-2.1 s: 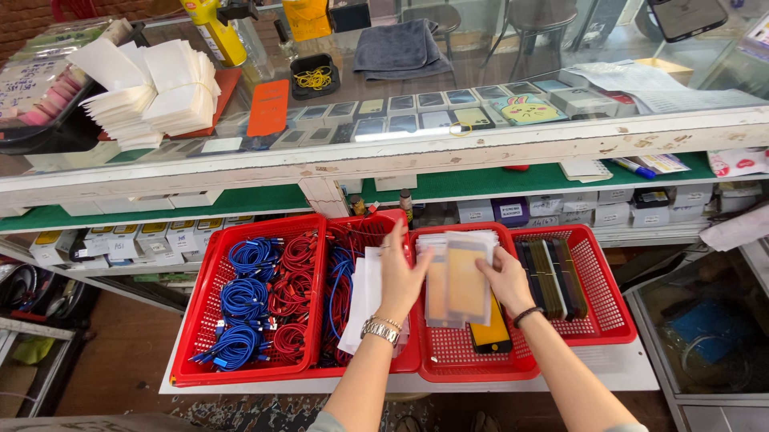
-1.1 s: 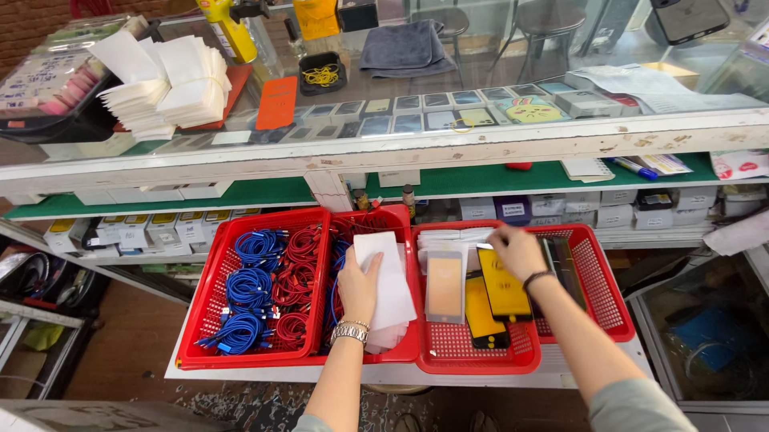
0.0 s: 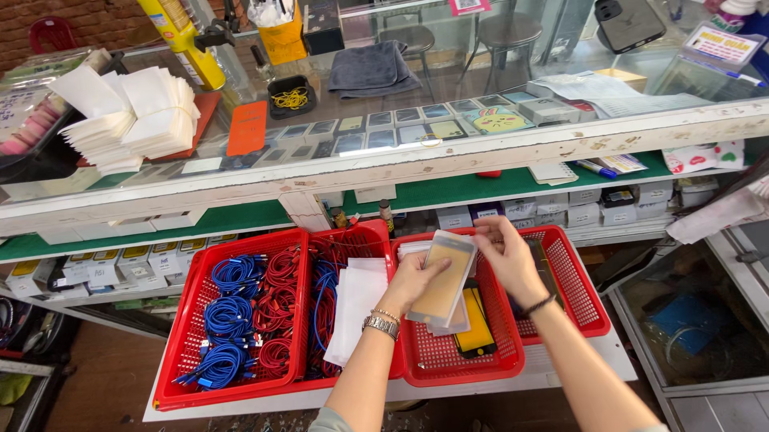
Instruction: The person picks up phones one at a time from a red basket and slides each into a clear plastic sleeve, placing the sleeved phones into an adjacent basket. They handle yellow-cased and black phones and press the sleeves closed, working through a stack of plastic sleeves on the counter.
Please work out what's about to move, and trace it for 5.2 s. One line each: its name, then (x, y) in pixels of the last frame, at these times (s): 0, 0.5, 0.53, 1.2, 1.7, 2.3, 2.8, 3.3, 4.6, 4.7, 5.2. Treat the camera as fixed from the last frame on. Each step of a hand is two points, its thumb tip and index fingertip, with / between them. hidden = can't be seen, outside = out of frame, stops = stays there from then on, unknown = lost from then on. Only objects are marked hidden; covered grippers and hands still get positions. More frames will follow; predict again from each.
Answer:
yellow screen protector: (442, 278) (455, 264) (463, 248) (449, 326) (449, 326) (449, 326) (449, 326) hidden hidden hidden hidden
translucent plastic sleeve: (442, 278) (443, 273) (440, 273) (370, 309) (351, 311) (351, 311) (351, 311) hidden hidden hidden hidden
yellow screen protector: (452, 322) (452, 322) (452, 322) (452, 322) (453, 303) (425, 266) (473, 237) (460, 323) (460, 323) (460, 323) hidden
translucent plastic sleeve: (452, 322) (452, 322) (452, 322) (452, 322) (454, 301) (429, 267) (376, 286) (372, 307) (364, 362) hidden hidden
yellow screen protector: hidden hidden hidden hidden (432, 326) (432, 326) (432, 326) (432, 326) (465, 262) (468, 306) hidden
translucent plastic sleeve: hidden hidden hidden hidden (432, 326) (432, 326) (432, 326) (432, 326) (371, 307) (359, 311) (355, 315)
left hand: (448, 262)/(453, 261) (445, 267)/(442, 273) (441, 268)/(437, 274) (377, 288)/(348, 254) (398, 268)/(376, 243) (435, 245)/(441, 245) (374, 262)/(371, 262) (391, 289)/(370, 256) (378, 278)/(372, 276) (364, 276)/(329, 255) (455, 311)/(426, 308)
right hand: (478, 238)/(477, 224) (473, 223)/(469, 223) (483, 212)/(478, 210) (421, 327)/(452, 297) (456, 290)/(466, 281) (455, 260)/(454, 248) (487, 188)/(489, 189) (426, 316)/(453, 298) (473, 212)/(473, 210) (457, 255)/(463, 253) (455, 307)/(474, 279)

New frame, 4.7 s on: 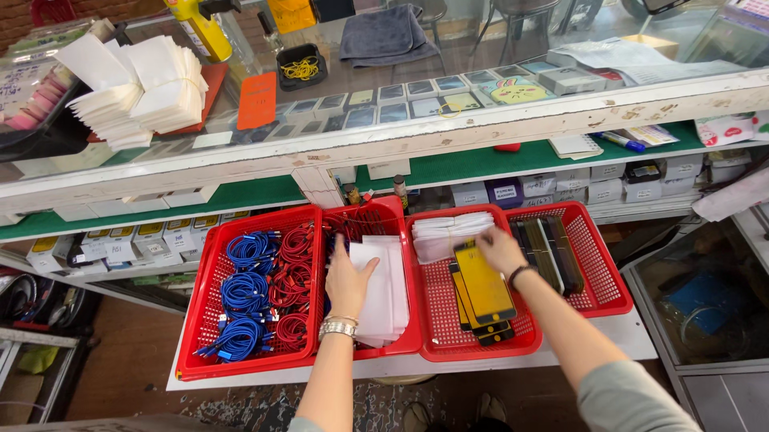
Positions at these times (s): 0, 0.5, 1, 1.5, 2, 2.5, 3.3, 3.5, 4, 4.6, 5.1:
stack of yellow screen protectors: hidden (471, 293) (471, 297) (470, 258) (471, 255) (464, 253) (427, 215) (410, 212) (398, 227) (456, 264) (473, 232)
rubber band: (447, 112) (447, 112) (447, 112) (447, 112) (447, 112) (447, 112) (447, 112) (456, 108) (416, 189) (494, 246) (499, 235)
left hand: (377, 253)/(341, 232) (467, 289)/(438, 286) (474, 292)/(456, 292) (463, 271)/(447, 253) (493, 262)/(444, 235) (445, 229)/(435, 236) (420, 203)/(436, 204) (402, 205)/(424, 203) (381, 230)/(415, 209) (456, 268)/(471, 263) (476, 232)/(478, 218)
right hand: (470, 233)/(477, 230) (468, 285)/(488, 257) (470, 288)/(484, 262) (473, 270)/(484, 249) (476, 269)/(486, 244) (474, 275)/(485, 236) (435, 233)/(433, 223) (451, 120)/(458, 113) (421, 183)/(425, 180) (497, 186)/(473, 201) (524, 224)/(504, 234)

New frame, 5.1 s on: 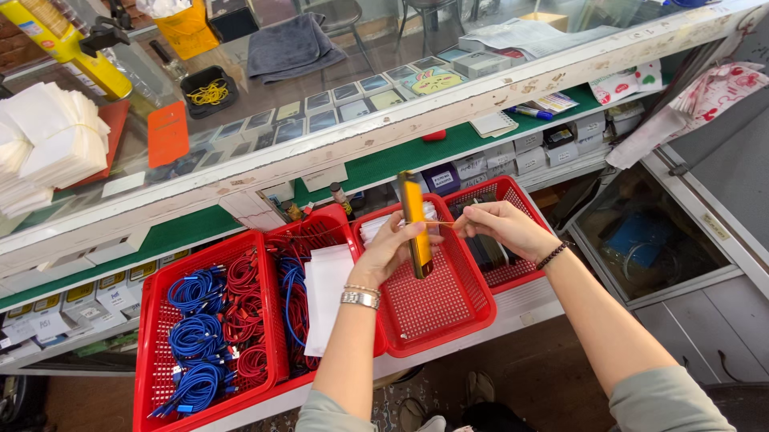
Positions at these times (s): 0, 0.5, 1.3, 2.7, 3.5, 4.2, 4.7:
stack of yellow screen protectors: (415, 226) (482, 254) (497, 225) (510, 229) stops
bundle of sleeved screen protectors: (382, 230) (382, 230) (382, 230) (401, 239) (424, 255) (408, 253) (419, 259)
left hand: (421, 224)/(423, 210) (498, 264)/(477, 234) (487, 292)/(472, 275) (401, 244)/(379, 228) (437, 266)/(424, 229) (402, 247)/(400, 245) (409, 254)/(405, 248)
right hand: (464, 207)/(449, 220) (492, 243)/(477, 235) (494, 208)/(497, 193) (424, 232)/(421, 228) (424, 177)/(421, 186) (372, 103)/(373, 108) (427, 259)/(433, 245)

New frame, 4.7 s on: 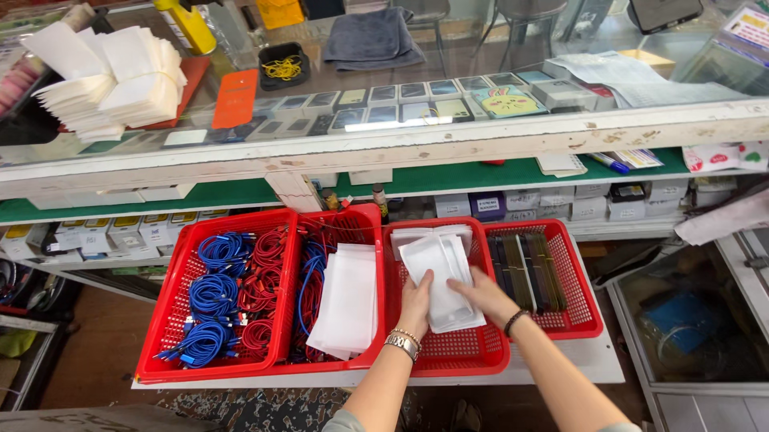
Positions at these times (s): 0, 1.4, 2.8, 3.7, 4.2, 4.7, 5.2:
bundle of sleeved screen protectors: (441, 282) (429, 325) stops
black-framed white screen protector: hidden (507, 237) (521, 286) (521, 286) hidden hidden hidden
translucent plastic sleeve: hidden (403, 292) (335, 302) (335, 302) hidden hidden hidden
black-framed white screen protector: hidden hidden (429, 267) (529, 250) (531, 280) stops
translucent plastic sleeve: hidden hidden (427, 266) (373, 285) (351, 292) (337, 296) (337, 296)
black-framed white screen protector: hidden hidden hidden (430, 302) (430, 302) (446, 284) (436, 286)
translucent plastic sleeve: hidden hidden hidden (430, 302) (430, 302) (447, 284) (438, 280)
left hand: (431, 269)/(429, 260) (404, 273)/(408, 270) (429, 243)/(435, 237) (375, 258)/(360, 243) (366, 274)/(352, 246) (410, 262)/(399, 236) (447, 268)/(449, 267)
right hand: (448, 279)/(457, 266) (525, 205)/(533, 195) (452, 276)/(448, 268) (537, 214)/(536, 197) (486, 248)/(495, 234) (453, 283)/(464, 273) (469, 241)/(462, 239)

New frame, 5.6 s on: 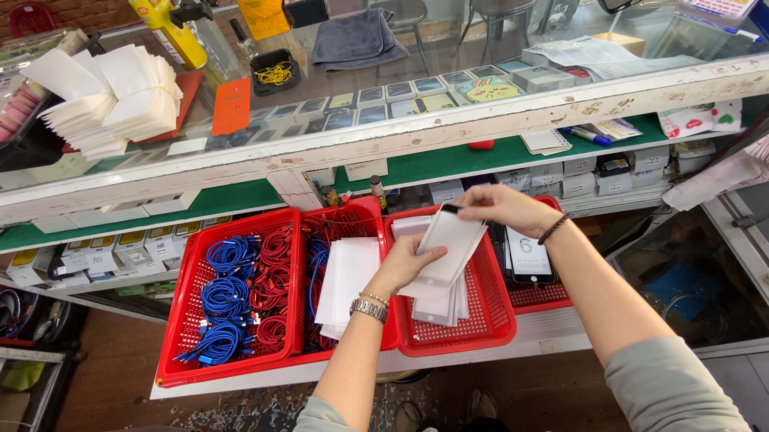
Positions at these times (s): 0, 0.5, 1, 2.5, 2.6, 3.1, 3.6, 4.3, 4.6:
black-framed white screen protector: (447, 246) (530, 219) (526, 257) (526, 257) (526, 257) (526, 257) (526, 257) (526, 257) hidden
translucent plastic sleeve: (441, 258) (392, 265) (357, 285) (350, 283) (350, 283) (350, 283) hidden hidden hidden
black-framed white screen protector: hidden (435, 287) (435, 287) (447, 258) (446, 258) (516, 178) (521, 243) (528, 246) (528, 246)
translucent plastic sleeve: hidden (435, 287) (435, 287) (447, 258) (445, 258) (443, 263) (357, 285) (347, 284) (347, 284)
black-framed white screen protector: hidden hidden hidden hidden hidden hidden (435, 287) (447, 275) (433, 257)
plastic sleeve with red mark: hidden hidden hidden hidden hidden hidden (435, 287) (446, 274) (431, 255)
left hand: (446, 251)/(447, 248) (391, 250)/(378, 232) (366, 263)/(358, 243) (458, 253)/(457, 255) (456, 249)/(455, 253) (448, 254)/(451, 254) (368, 271)/(344, 240) (396, 256)/(384, 235) (432, 235)/(431, 227)
right hand: (464, 212)/(461, 211) (534, 211)/(546, 193) (436, 269)/(458, 247) (473, 218)/(466, 217) (473, 224)/(465, 223) (551, 160)/(542, 159) (508, 228)/(532, 199) (448, 278)/(463, 269) (448, 262)/(444, 256)

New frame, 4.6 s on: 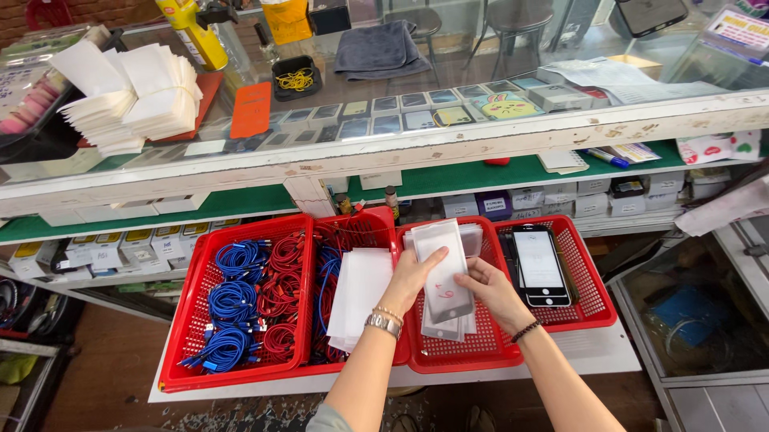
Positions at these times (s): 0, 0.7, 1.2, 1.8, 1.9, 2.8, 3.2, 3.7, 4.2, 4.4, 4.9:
black-framed white screen protector: (443, 271) (540, 214) (534, 271) (534, 271) (534, 271) (534, 271) hidden hidden hidden hidden hidden
plastic sleeve with red mark: (443, 270) (428, 292) (374, 296) (370, 299) (370, 299) (370, 299) (370, 299) hidden hidden hidden hidden
screen protector with rhino logo: hidden hidden (441, 301) (456, 278) (451, 273) (495, 218) (529, 265) (536, 264) stops
translucent plastic sleeve: hidden hidden (441, 301) (456, 278) (451, 273) (459, 286) (359, 278) (365, 296) (357, 292) stops
screen protector with rhino logo: hidden hidden hidden hidden hidden hidden (445, 298) (450, 296) (437, 269) (440, 270) (522, 203)
translucent plastic sleeve: hidden hidden hidden hidden hidden hidden (445, 298) (450, 296) (437, 267) (440, 270) (433, 279)
left hand: (443, 249)/(442, 240) (431, 267)/(431, 265) (378, 271)/(343, 231) (425, 262)/(394, 233) (440, 254)/(431, 241) (470, 262)/(472, 267) (371, 267)/(338, 245) (373, 268)/(346, 238) (438, 248)/(443, 246) (448, 259)/(449, 258) (437, 264)/(435, 264)
right hand: (458, 277)/(453, 269) (556, 183)/(558, 178) (478, 258)/(485, 244) (456, 281)/(460, 270) (463, 276)/(457, 266) (520, 206)/(516, 191) (530, 253)/(550, 223) (442, 303)/(477, 271) (456, 266)/(456, 257) (471, 230)/(466, 224) (561, 181)/(556, 172)

